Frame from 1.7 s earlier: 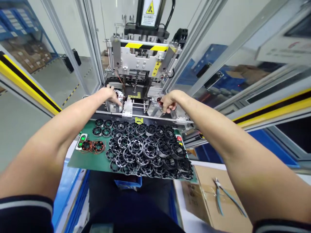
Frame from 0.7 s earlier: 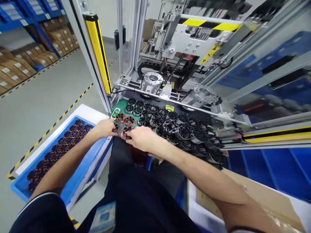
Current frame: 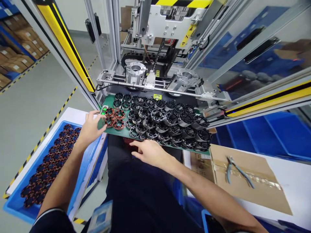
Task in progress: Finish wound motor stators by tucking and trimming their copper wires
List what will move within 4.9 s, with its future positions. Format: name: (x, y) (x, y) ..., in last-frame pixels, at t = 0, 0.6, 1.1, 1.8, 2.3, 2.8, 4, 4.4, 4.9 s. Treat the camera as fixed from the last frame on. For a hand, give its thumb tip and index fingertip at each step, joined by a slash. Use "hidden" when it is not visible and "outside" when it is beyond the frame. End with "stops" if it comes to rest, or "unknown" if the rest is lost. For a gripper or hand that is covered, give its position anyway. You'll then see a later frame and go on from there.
unwound steel and black stator core: (117, 104) (110, 101) (114, 104) (121, 94) (120, 128) hidden (143, 122) (143, 119) (145, 121)
unwound steel and black stator core: (126, 106) (125, 104) (127, 94) (208, 109) (210, 60) (193, 69) (172, 83) stops
left hand: (105, 124)/(105, 118) (120, 107)/(118, 106) (120, 103)/(117, 106) (115, 81)/(123, 90) (118, 121)/(122, 124) unknown
right hand: (132, 152)/(129, 144) (129, 110)/(127, 106) (129, 100)/(132, 97) (213, 113)/(190, 93) (198, 70)/(206, 56) (188, 78)/(189, 66) (161, 105)/(150, 94) (144, 118)/(148, 122) (145, 125)/(152, 124)

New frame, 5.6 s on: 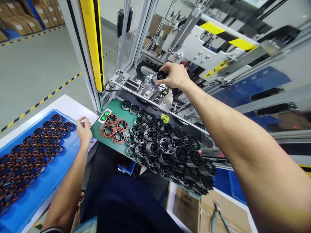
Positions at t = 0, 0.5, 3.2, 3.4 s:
unwound steel and black stator core: (162, 76) (159, 77) (158, 81) (158, 81)

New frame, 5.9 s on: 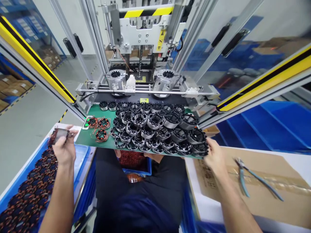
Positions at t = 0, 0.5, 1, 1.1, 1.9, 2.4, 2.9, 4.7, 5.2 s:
copper-wound stator: (61, 136) (115, 171) (130, 172) (129, 171) (138, 170) (144, 178) (140, 176) (141, 187) (143, 190)
left hand: (67, 138)/(66, 133) (128, 183)/(117, 156) (143, 194)/(132, 153) (142, 189)/(133, 149) (141, 164)/(141, 164) (155, 197)/(153, 163) (141, 180)/(146, 170) (162, 192)/(151, 171) (155, 194)/(152, 176)

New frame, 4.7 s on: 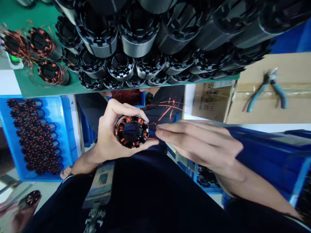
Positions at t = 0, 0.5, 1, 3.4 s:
copper-wound stator: (132, 131) (135, 133) (135, 129) outside
left hand: (159, 138)/(142, 117) (149, 137)/(144, 121) (138, 129)/(138, 120) outside
right hand: (157, 132)/(152, 132) (163, 143)/(155, 138) (159, 117)/(148, 98) (84, 111)/(73, 104)

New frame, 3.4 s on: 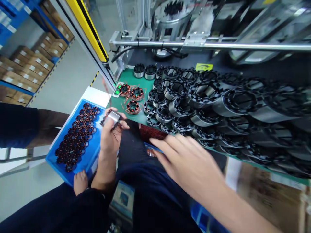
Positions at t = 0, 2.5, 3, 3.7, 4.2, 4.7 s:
copper-wound stator: (111, 120) (138, 107) stops
copper-wound stator: (133, 107) (169, 163) (174, 165) (184, 175) (178, 173) (178, 183)
left hand: (111, 120)/(116, 114) (190, 191)/(191, 159) (211, 214)/(199, 173) (203, 203)/(204, 167) (193, 197)/(191, 170) (202, 211)/(207, 177)
right hand: (148, 137)/(142, 129) (195, 187)/(195, 178) (245, 225)/(239, 231) (201, 192)/(206, 189) (198, 218)/(207, 216) (197, 184)/(191, 182)

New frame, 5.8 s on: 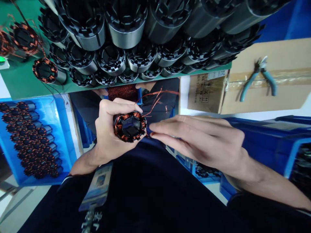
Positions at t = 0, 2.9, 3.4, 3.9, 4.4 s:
copper-wound stator: (130, 126) (164, 147) (62, 127) (24, 106) (2, 94)
copper-wound stator: (26, 39) (26, 39) (26, 39) (26, 39) outside
right hand: (153, 143)/(150, 130) (166, 156)/(174, 157) unknown

